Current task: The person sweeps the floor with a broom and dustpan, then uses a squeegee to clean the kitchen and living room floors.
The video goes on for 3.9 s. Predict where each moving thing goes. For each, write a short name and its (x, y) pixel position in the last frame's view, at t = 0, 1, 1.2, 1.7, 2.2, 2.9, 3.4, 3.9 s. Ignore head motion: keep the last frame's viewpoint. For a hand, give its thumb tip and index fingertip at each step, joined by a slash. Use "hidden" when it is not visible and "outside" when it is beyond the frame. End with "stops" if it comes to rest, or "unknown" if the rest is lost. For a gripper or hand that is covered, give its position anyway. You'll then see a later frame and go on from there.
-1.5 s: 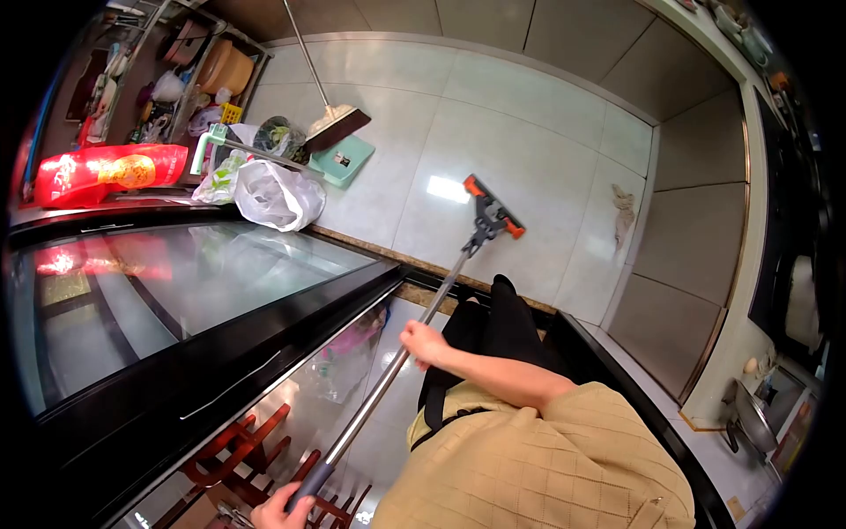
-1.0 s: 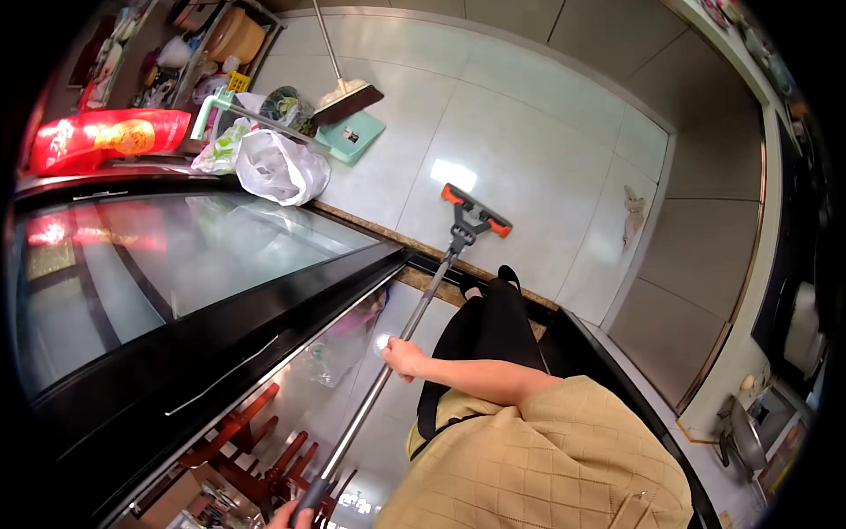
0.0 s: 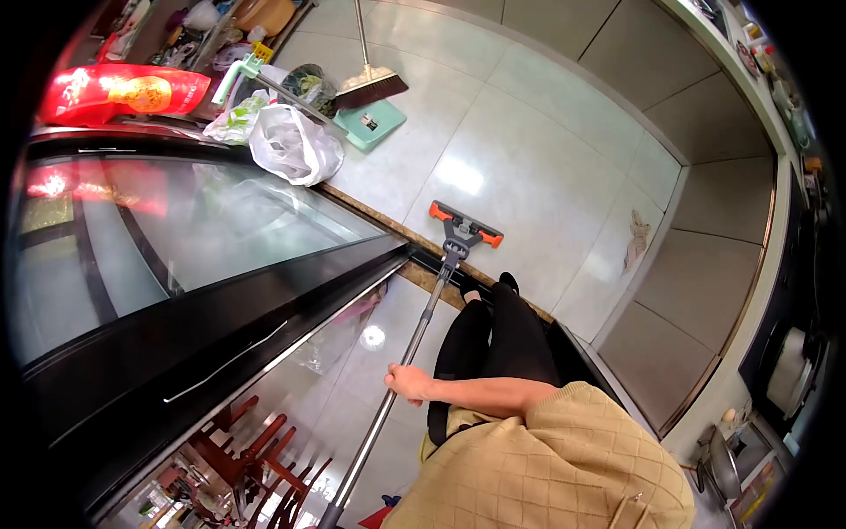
squeegee mop with orange and gray head: (470, 249) (448, 245) (453, 254) (551, 244) (642, 212) (626, 161) (600, 165) (661, 192)

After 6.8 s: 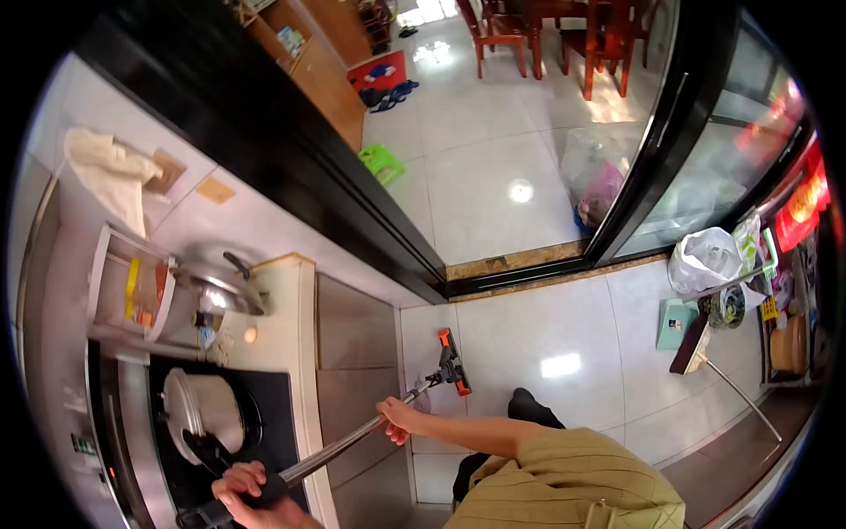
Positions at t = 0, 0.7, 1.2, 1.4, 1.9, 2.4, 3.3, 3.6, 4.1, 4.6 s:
squeegee mop with orange and gray head: (374, 425) (367, 308) stops
broom with metal handle and dark bristles: (723, 377) (723, 377) (723, 377) (723, 377) (723, 377) (718, 395) (756, 386) (765, 380) (730, 399) (654, 372)
mint green long-handled dustpan: (674, 324) (674, 324) (674, 324) (674, 324) (674, 324) (777, 321) (746, 324) (721, 357) (672, 394) (605, 411)
left hand: (212, 489)/(242, 495) (269, 255)/(261, 267) (628, 344)/(622, 332) (705, 318)/(704, 301) (779, 261)/(791, 257) (777, 268)/(778, 267) (744, 370)/(738, 378) (714, 427)/(707, 436) (638, 461)/(628, 472) (572, 504)/(565, 513)
right hand: (378, 408)/(383, 415) (629, 491)/(631, 493) (702, 431)/(699, 430) (719, 405)/(718, 404) (749, 422)/(750, 423) (770, 426)/(770, 423) unknown

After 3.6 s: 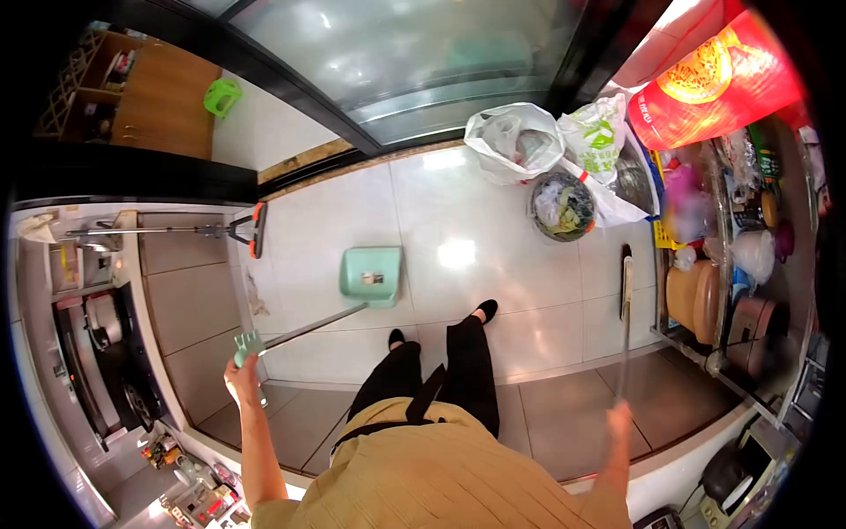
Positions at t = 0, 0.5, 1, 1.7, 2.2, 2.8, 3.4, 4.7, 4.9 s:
broom with metal handle and dark bristles: (625, 331) (533, 337) (382, 274) (325, 253) (318, 231) (304, 258) (316, 316) (488, 297) (488, 316)
mint green long-handled dustpan: (371, 276) (292, 302) (222, 301) (201, 265) (200, 281) (200, 305) (216, 319) (377, 253) (424, 244)
left hand: (252, 354)/(249, 359) (220, 350)/(218, 356) (204, 368)/(204, 374) (193, 309)/(189, 315) (191, 328)/(188, 333) (193, 357)/(193, 358) (204, 373)/(202, 375) (212, 333)/(214, 323) (218, 320)/(222, 313)
right hand: (611, 413)/(619, 403) (475, 379)/(483, 373) (293, 334)/(319, 312) (254, 291)/(265, 270) (252, 285)/(258, 263) (236, 315)/(243, 294) (244, 344)/(251, 330) (433, 357)/(449, 341) (439, 389)/(462, 370)

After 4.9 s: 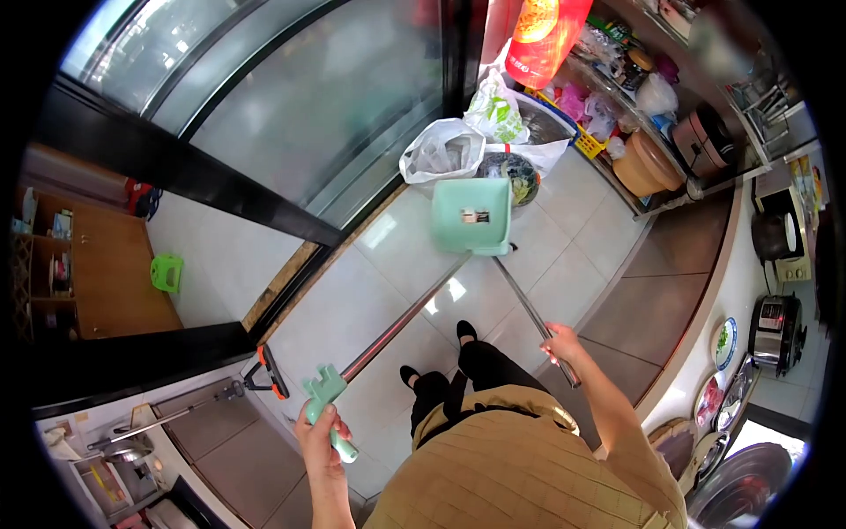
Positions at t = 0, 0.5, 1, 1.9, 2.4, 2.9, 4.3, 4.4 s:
broom with metal handle and dark bristles: (520, 294) (526, 299) (525, 300) (517, 262) (423, 190) (365, 144) (409, 158) (408, 161)
mint green long-handled dustpan: (472, 217) (531, 162) (523, 172) (408, 234) (385, 218) (374, 207) (362, 224) (357, 231)
left hand: (331, 407)/(329, 402) (421, 358)/(431, 362) (443, 358)/(454, 358) (361, 333)/(343, 302) (349, 178)/(357, 173) (371, 165)/(359, 150) (388, 158)/(362, 124) (382, 174)/(350, 144)
right hand: (541, 346)/(544, 323) (549, 359)/(552, 338) (547, 343)/(553, 328) (533, 277)/(530, 265) (425, 180)/(439, 179) (355, 151)/(365, 149) (379, 182)/(371, 162) (382, 184)/(374, 164)

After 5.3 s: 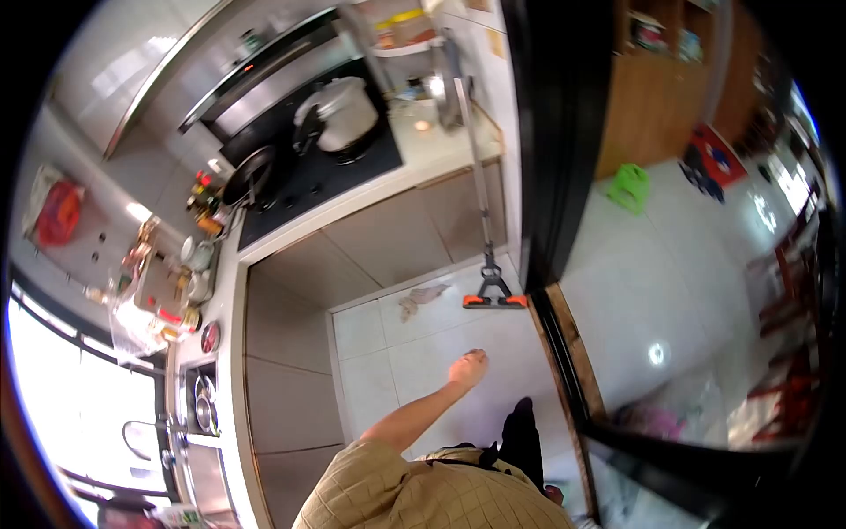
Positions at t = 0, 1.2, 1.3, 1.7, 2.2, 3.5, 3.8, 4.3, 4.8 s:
squeegee mop with orange and gray head: (482, 205) (482, 176) (485, 178) (475, 174) stops
left hand: (483, 357)/(482, 360) (288, 199)/(281, 193) (291, 203)/(284, 197) (294, 199)/(288, 195) (286, 198)/(285, 196) (294, 205)/(290, 205) (300, 210)/(297, 213) (292, 195)/(286, 203) (292, 192)/(283, 197)
right hand: (546, 491)/(547, 490) (471, 156)/(487, 146) (475, 158)/(493, 151) (326, 202)/(328, 202) (275, 202)/(282, 195) (279, 206)/(281, 201) (276, 206)/(277, 203) (284, 206)/(282, 193) (442, 165)/(460, 158)

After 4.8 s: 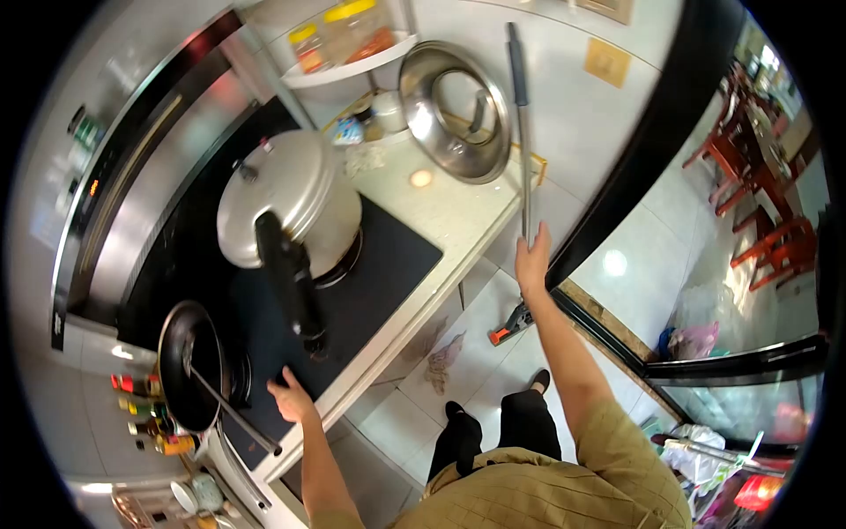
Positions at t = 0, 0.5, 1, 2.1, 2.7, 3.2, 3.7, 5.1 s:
squeegee mop with orange and gray head: (526, 225) (514, 251) (694, 249) (647, 272) (703, 204) (700, 163) (686, 132) hidden
left hand: (286, 370)/(272, 382) (472, 365)/(456, 354) (784, 218)/(766, 198) (633, 291)/(616, 287) (706, 186)/(700, 189) (695, 114)/(690, 117) (690, 56)/(688, 54) (712, 63)/(711, 63)
right hand: (523, 240)/(544, 223) (543, 255)/(549, 253) (701, 253)/(710, 257) (641, 276)/(640, 279) (699, 205)/(697, 206) (693, 162)/(693, 161) (694, 118)/(696, 122) unknown

